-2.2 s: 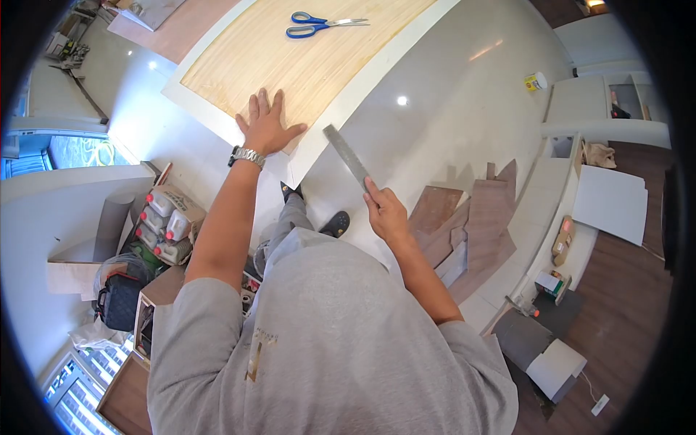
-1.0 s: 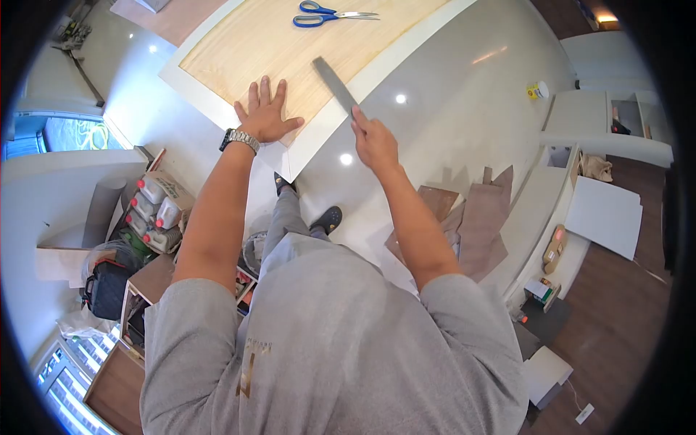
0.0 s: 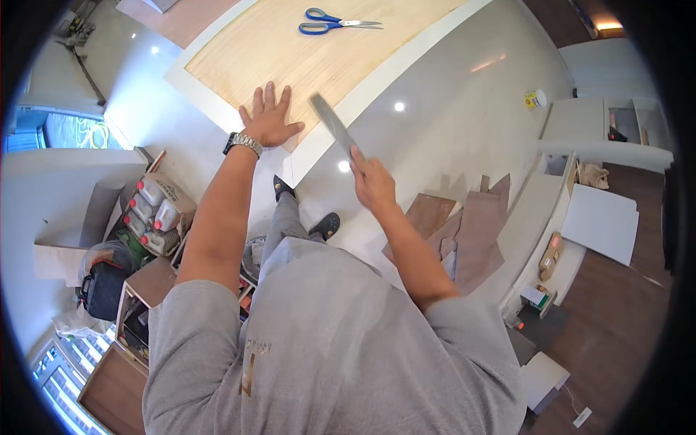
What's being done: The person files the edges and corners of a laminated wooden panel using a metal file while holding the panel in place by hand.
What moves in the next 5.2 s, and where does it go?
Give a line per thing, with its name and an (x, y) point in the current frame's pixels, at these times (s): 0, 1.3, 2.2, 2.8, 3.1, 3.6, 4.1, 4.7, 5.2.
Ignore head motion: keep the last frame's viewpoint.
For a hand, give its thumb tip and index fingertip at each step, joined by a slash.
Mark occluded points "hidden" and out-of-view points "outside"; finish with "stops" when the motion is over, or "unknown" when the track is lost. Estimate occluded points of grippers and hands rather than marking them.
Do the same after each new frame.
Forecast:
flat metal file: (337, 128) (324, 142) (359, 136) (359, 114) (361, 119) (369, 126) (370, 112) (371, 71) (370, 80)
left hand: (302, 128)/(287, 88) (291, 122)/(286, 89) (319, 138)/(291, 91) unknown
right hand: (352, 168)/(351, 150) (341, 177)/(338, 159) (369, 171)/(370, 152) (372, 149)/(371, 132) (375, 156)/(373, 139) (382, 158)/(380, 142) (383, 149)/(381, 134) (385, 107)/(382, 92) (385, 115)/(382, 99)

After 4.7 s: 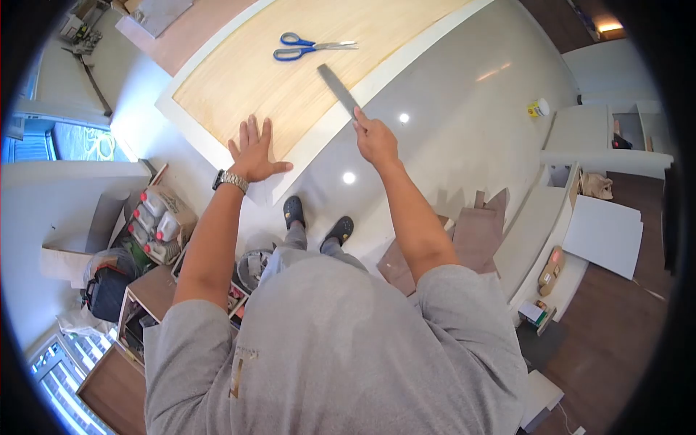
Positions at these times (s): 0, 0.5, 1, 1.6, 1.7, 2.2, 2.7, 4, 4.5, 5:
flat metal file: (343, 95) (342, 105) (345, 129) (330, 105) (328, 115) (316, 151) (309, 142) (312, 122) (321, 136) (320, 139)
right hand: (357, 131)/(354, 116) (357, 140)/(355, 123) (360, 164)/(358, 148) (345, 139)/(343, 123) (346, 151)/(342, 135) (336, 187)/(331, 170) (329, 178)/(325, 160) (329, 158)/(326, 140) (338, 172)/(335, 156) (338, 176)/(335, 160)

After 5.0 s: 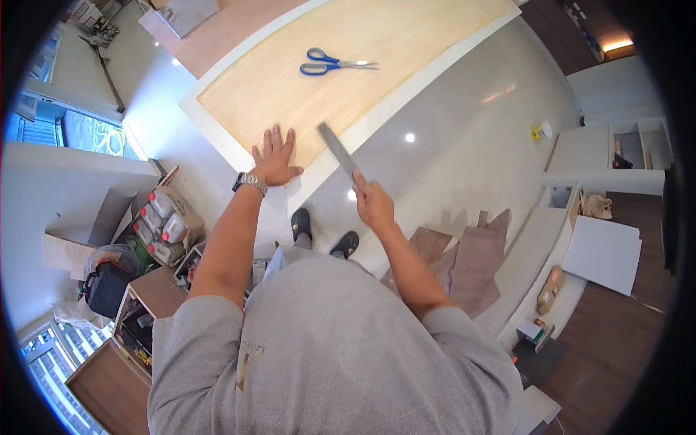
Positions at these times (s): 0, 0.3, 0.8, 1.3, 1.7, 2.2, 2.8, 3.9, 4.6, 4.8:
flat metal file: (340, 153) (342, 155) (339, 160) (334, 138) (381, 191) (415, 165) (420, 147) (399, 198) (380, 189) (382, 183)
right hand: (355, 189)/(353, 174) (355, 190)/(354, 175) (351, 196)/(351, 181) (347, 175)/(346, 158) (384, 225)/(393, 208) (417, 204)/(424, 189) (435, 174)/(436, 162) (406, 231)/(412, 220) (387, 221)/(396, 204) (386, 218)/(394, 201)

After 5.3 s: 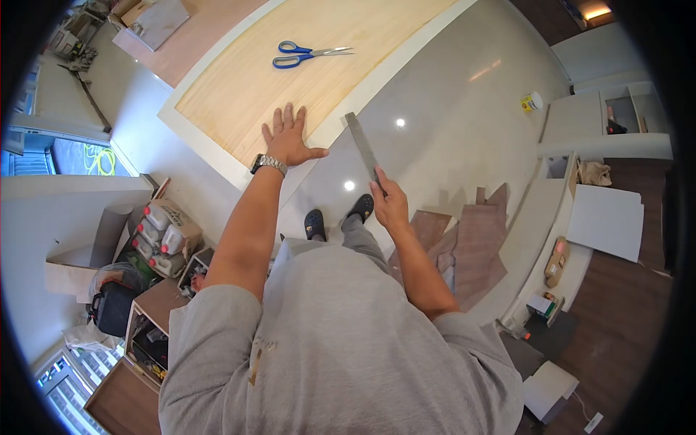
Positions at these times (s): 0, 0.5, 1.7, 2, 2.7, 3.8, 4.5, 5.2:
flat metal file: (364, 150) (379, 153) (343, 111) (357, 138) (355, 96) (361, 115) (353, 102) (339, 101)
right hand: (373, 184)/(376, 168) (386, 187)/(390, 171) (359, 147)/(358, 132) (372, 173)/(371, 158) (370, 126)/(368, 112) (375, 151)/(373, 137) (368, 135)/(366, 123) (357, 138)/(355, 123)

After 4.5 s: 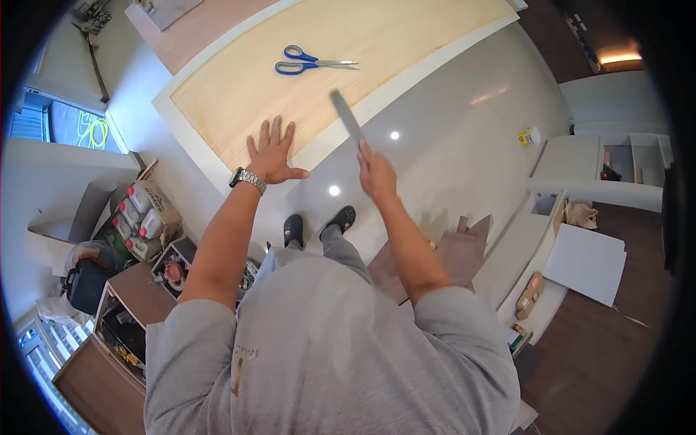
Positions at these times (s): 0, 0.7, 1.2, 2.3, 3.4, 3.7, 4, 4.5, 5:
flat metal file: (349, 121) (335, 118) (334, 112) (331, 144) (315, 154) (314, 159) (315, 143) (347, 134) (349, 147)
right hand: (359, 157)/(359, 144) (347, 159)/(347, 143) (346, 150)/(347, 134) (342, 182)/(342, 166) (329, 191)/(328, 174) (329, 195)/(327, 179) (329, 181)/(328, 164) (359, 173)/(358, 157) (362, 184)/(361, 168)

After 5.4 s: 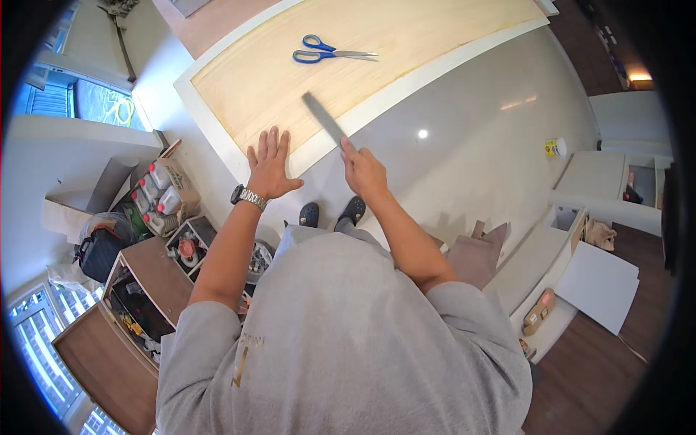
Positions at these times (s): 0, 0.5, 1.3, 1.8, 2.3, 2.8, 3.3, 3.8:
flat metal file: (327, 122) (327, 123) (333, 126) (353, 130) (349, 115) (364, 92) (375, 94) (402, 87)
left hand: (301, 184)/(284, 132) (297, 183)/(283, 132) (297, 183)/(284, 132) (325, 169)/(303, 119) (324, 165)/(300, 115) (328, 161)/(309, 111) (327, 160)/(310, 110) (339, 152)/(309, 109)
right hand: (343, 157)/(341, 139) (341, 162)/(339, 142) (343, 165)/(342, 150) (361, 170)/(362, 154) (357, 154)/(358, 138) (373, 131)/(376, 114) (387, 130)/(387, 116) (407, 127)/(410, 112)

